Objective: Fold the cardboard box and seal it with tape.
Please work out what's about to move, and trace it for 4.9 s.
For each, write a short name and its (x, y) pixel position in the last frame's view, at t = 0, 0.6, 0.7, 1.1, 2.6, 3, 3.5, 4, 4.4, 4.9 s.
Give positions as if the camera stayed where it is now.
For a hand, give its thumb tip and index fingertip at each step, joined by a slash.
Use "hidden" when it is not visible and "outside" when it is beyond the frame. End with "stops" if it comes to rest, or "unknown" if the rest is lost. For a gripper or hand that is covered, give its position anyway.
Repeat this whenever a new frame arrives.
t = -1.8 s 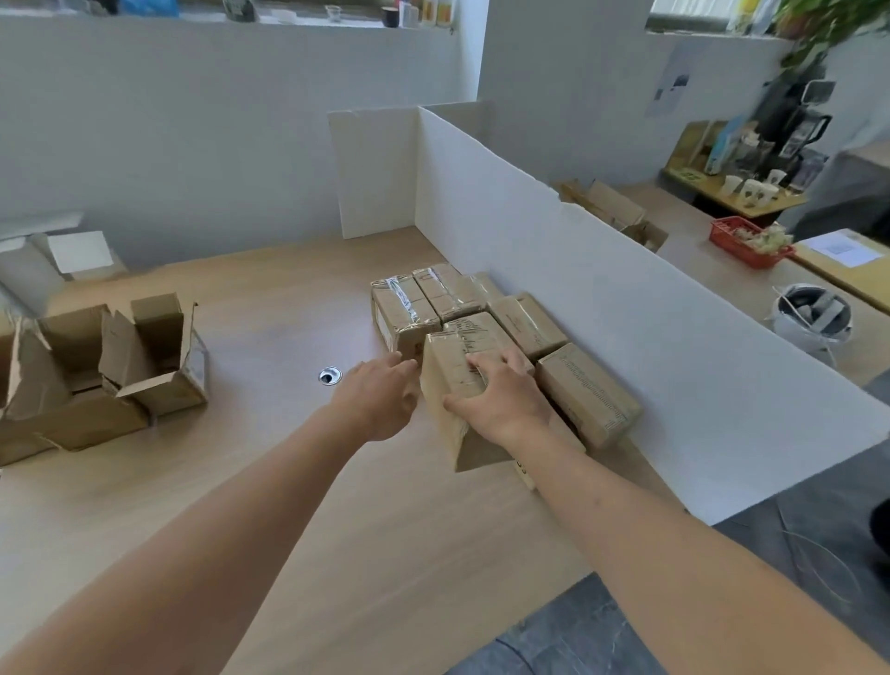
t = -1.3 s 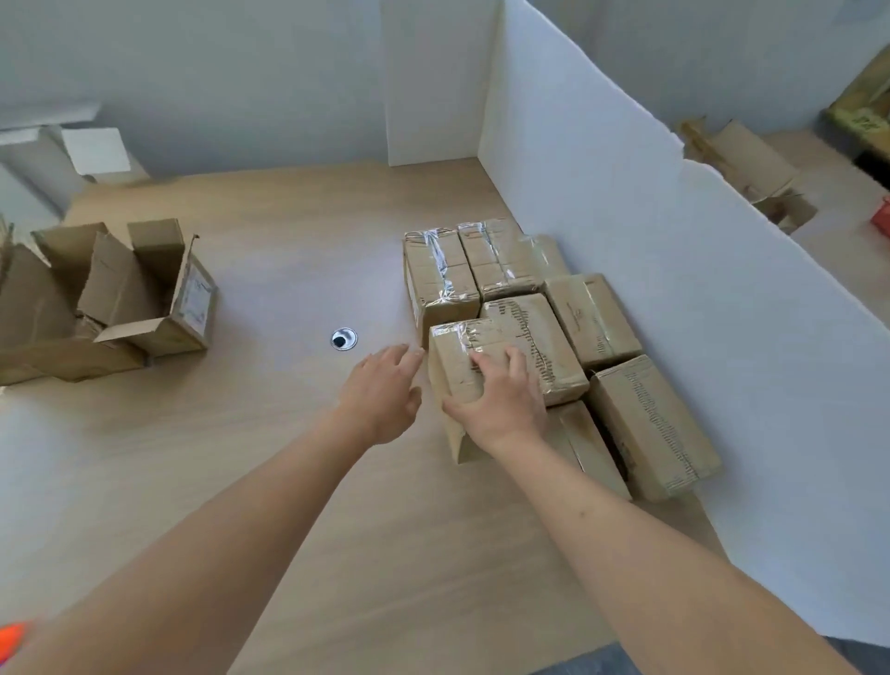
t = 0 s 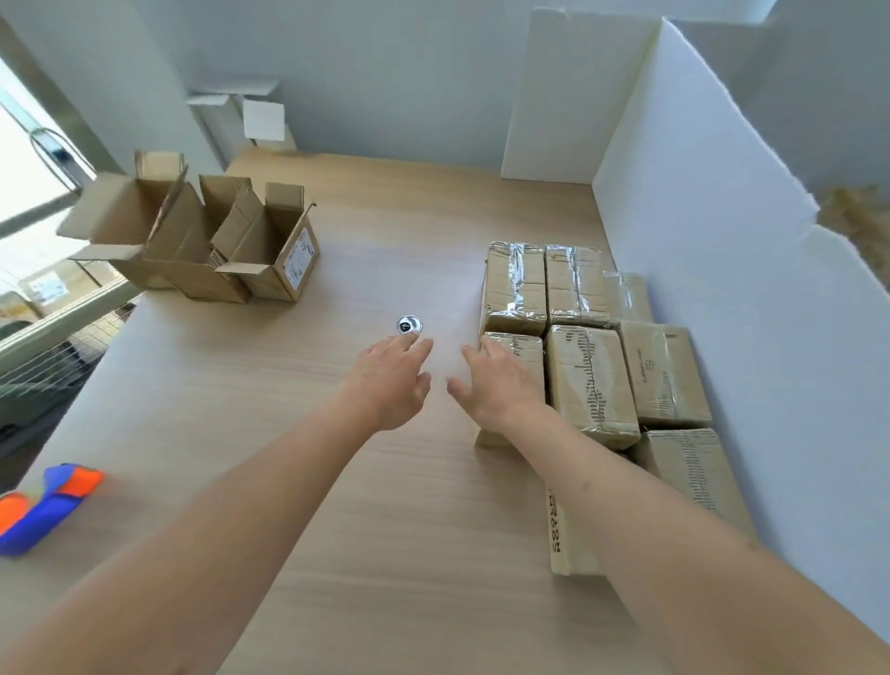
small cardboard box: (273, 248) (273, 248) (273, 248) (273, 248) (196, 414) (164, 466) (125, 471) stops
blue and orange tape dispenser: (42, 508) (42, 508) (42, 508) (42, 508) (42, 508) (42, 508) (42, 508) (42, 508) (42, 508) (74, 495)
left hand: (425, 374)/(425, 340) (256, 314)/(256, 278) (232, 306)/(236, 272) (189, 281)/(200, 259) (128, 408)/(138, 372) (94, 479)/(110, 427) (39, 534)/(85, 474) (87, 484)/(96, 455) (78, 460)/(78, 424) (20, 531)/(37, 452)
right hand: (449, 375)/(468, 348) (274, 318)/(299, 288) (254, 308)/(280, 281) (206, 286)/(228, 275) (175, 479)/(170, 476) (194, 524)/(182, 532) (183, 514)/(153, 431) (160, 459)/(170, 439) (157, 479)/(176, 451) (155, 480)/(175, 451)

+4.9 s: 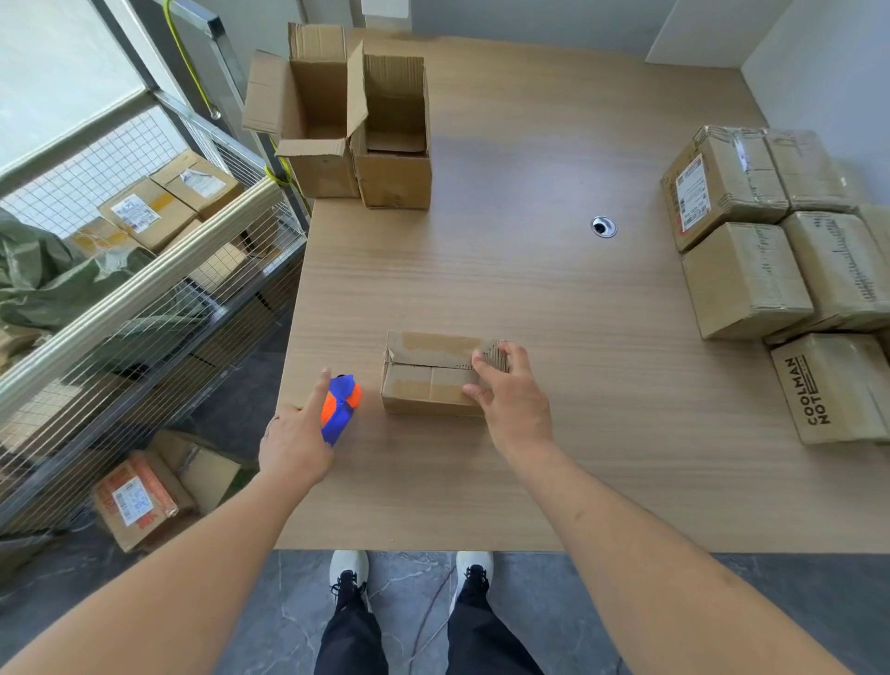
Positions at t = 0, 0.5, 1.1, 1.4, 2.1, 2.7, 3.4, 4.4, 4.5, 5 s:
small cardboard box: (441, 373) (434, 392) (455, 393) (455, 393) (455, 393) (455, 393) (455, 393) (430, 395) stops
blue and orange tape dispenser: (330, 412) (405, 369) (415, 372) (414, 374) (422, 385) (423, 386) (424, 386) (410, 391) (409, 389) (349, 409)
left hand: (325, 443)/(322, 366) (371, 388)/(423, 331) (375, 382)/(447, 344) (377, 391)/(447, 345) (415, 402)/(442, 356) (410, 401)/(445, 358) (406, 402)/(445, 356) (410, 374)/(437, 342) (409, 377)/(434, 343) (350, 395)/(379, 362)
right hand: (470, 383)/(475, 355) (463, 394)/(461, 359) (471, 360)/(454, 351) (466, 357)/(457, 358) (474, 361)/(476, 367) (514, 367)/(519, 370) (500, 361)/(503, 331) (476, 358)/(459, 336) stops

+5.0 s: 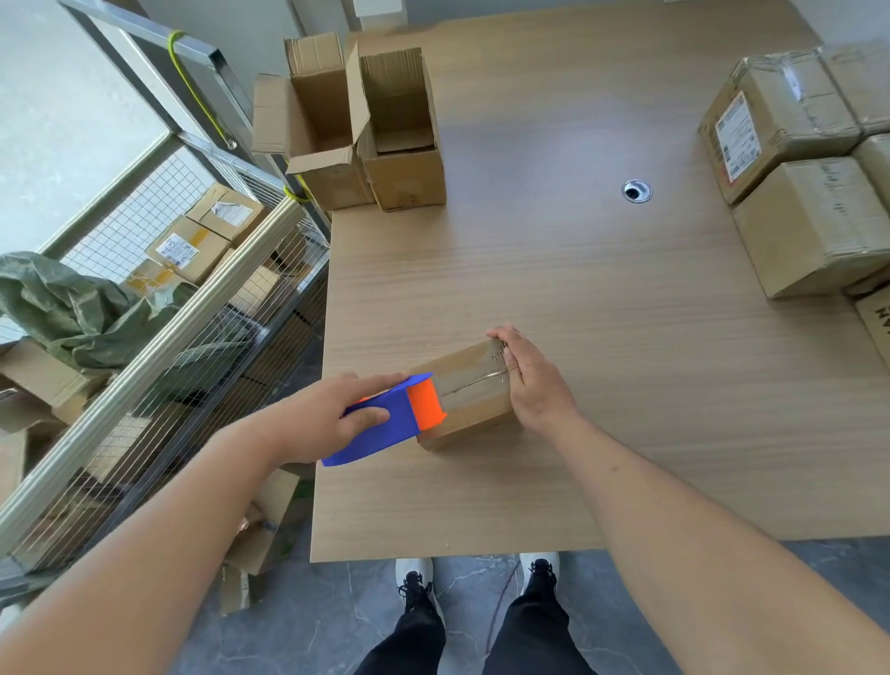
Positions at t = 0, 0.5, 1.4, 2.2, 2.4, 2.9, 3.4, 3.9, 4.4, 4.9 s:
small cardboard box: (463, 392) (456, 393) (461, 384) (472, 378) (473, 377) (472, 377) (417, 382) (428, 379) stops
blue and orange tape dispenser: (385, 419) (336, 439) (351, 460) (363, 444) (366, 446) (336, 453) (307, 458) (307, 457) (337, 480) (304, 479)
left hand: (383, 405)/(408, 368) (338, 428)/(365, 408) (346, 451)/(365, 424) (369, 413)/(384, 413) (368, 411)/(380, 418) (333, 434)/(352, 409) (292, 470)/(320, 421) (288, 471)/(318, 414) (323, 470)/(354, 423) (299, 458)/(330, 424)
right hand: (509, 351)/(488, 336) (507, 350)/(494, 329) (395, 402)/(460, 329) (403, 402)/(454, 329) (403, 402)/(452, 330) (412, 415)/(431, 351) (384, 417)/(367, 381) (360, 440)/(354, 423) (411, 420)/(410, 421) (497, 403)/(495, 410)

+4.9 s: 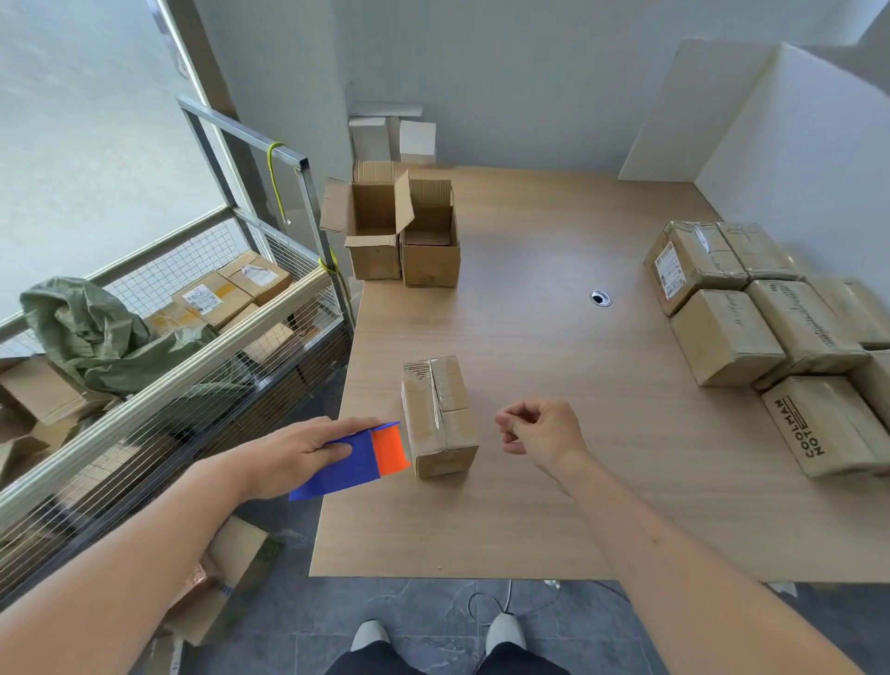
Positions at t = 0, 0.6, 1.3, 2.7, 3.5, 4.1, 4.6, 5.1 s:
small cardboard box: (438, 415) (438, 415) (438, 415) (433, 406) (459, 416) (419, 406) stops
blue and orange tape dispenser: (350, 461) (359, 471) (376, 467) (352, 477) (341, 434) (326, 457) (340, 470) (363, 462)
left hand: (348, 443)/(378, 418) (360, 452)/(388, 431) (375, 449)/(401, 424) (346, 458)/(364, 438) (330, 442)/(345, 393) (316, 463)/(337, 417) (327, 478)/(352, 430) (339, 481)/(375, 432)
right hand: (501, 422)/(501, 425) (486, 442)/(484, 443) (436, 440)/(437, 394) (415, 453)/(416, 420) (405, 436)/(435, 409) (430, 449)/(413, 413) (410, 455)/(413, 413) (404, 443)/(401, 444)

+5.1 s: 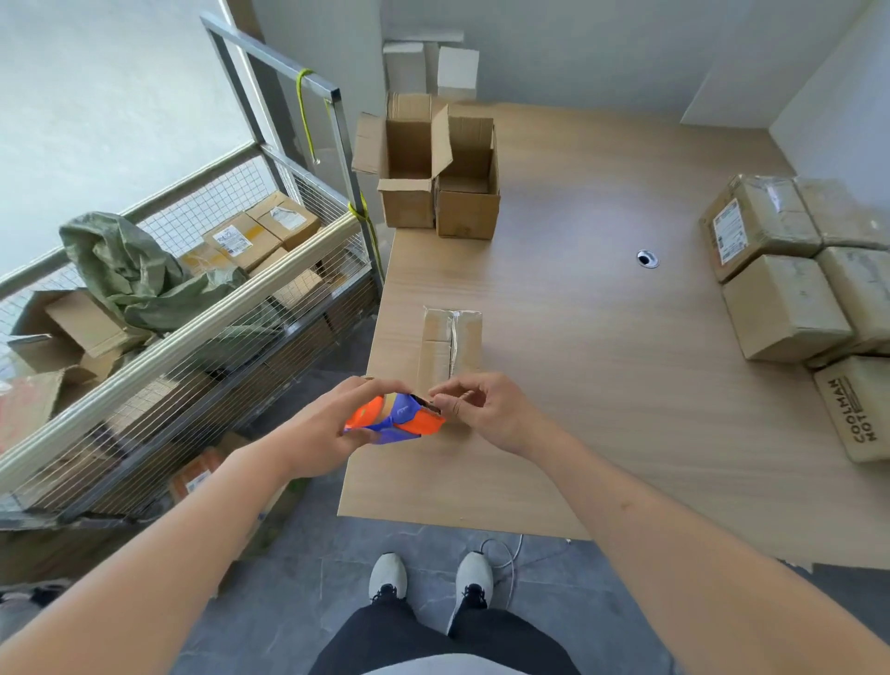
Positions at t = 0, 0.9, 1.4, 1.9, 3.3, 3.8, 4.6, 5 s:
small cardboard box: (451, 362) (451, 362) (451, 362) (451, 362) (451, 362) (451, 362) (447, 360) (476, 369)
blue and orange tape dispenser: (394, 416) (409, 420) (393, 417) (365, 407) (358, 419) (349, 437) (397, 415) (402, 413)
left hand: (370, 433)/(407, 388) (390, 424)/(433, 386) (378, 406)/(413, 375) (365, 388)/(396, 371) (346, 405)/(376, 381) (352, 408)/(368, 406) (400, 409)/(398, 376) (402, 405)/(412, 378)
right hand: (436, 401)/(432, 401) (448, 382)/(451, 409) (449, 402)/(446, 404) (486, 405)/(481, 402) (435, 403)/(433, 363) (431, 404)/(430, 360) (422, 392)/(431, 365) (442, 417)/(461, 373)

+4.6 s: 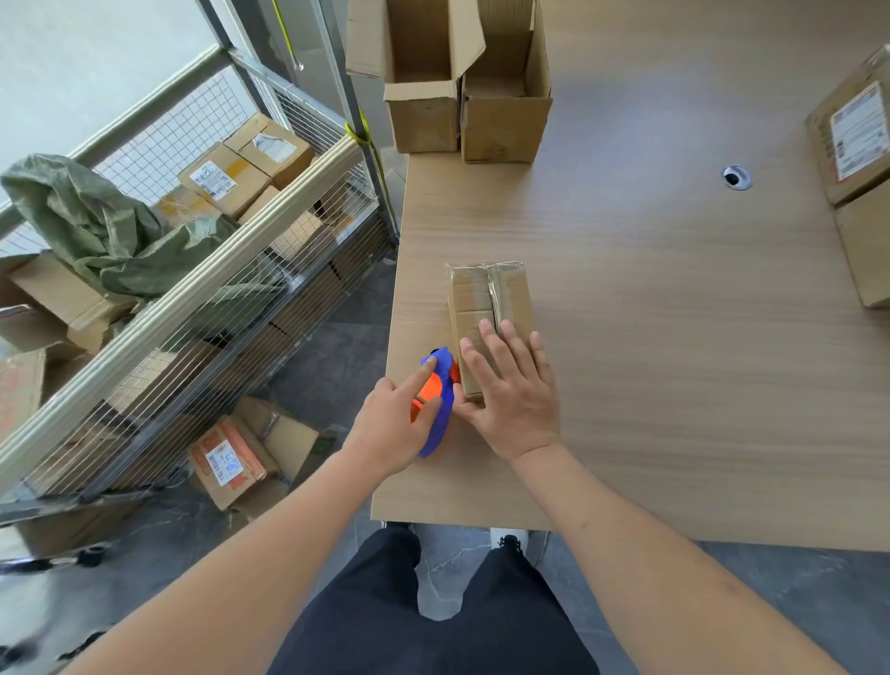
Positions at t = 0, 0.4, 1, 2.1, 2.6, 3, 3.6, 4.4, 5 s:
small cardboard box: (491, 330) (528, 341) (535, 346) (533, 348) (533, 350) (540, 352) (564, 366) (568, 365) (568, 344)
left hand: (436, 396)/(430, 354) (440, 397)/(450, 360) (515, 410)/(515, 379) (508, 407)/(515, 382) (502, 412)/(512, 386) (510, 416)/(523, 382) (530, 412)/(566, 398) (569, 388)/(582, 345) (582, 414)/(582, 359)
right hand: (464, 377)/(472, 341) (492, 408)/(514, 351) (546, 412)/(533, 362) (574, 414)/(570, 381) (594, 414)/(582, 398) (566, 430)/(581, 386) (564, 444)/(600, 367) (635, 382)/(606, 315) (590, 388)/(586, 314)

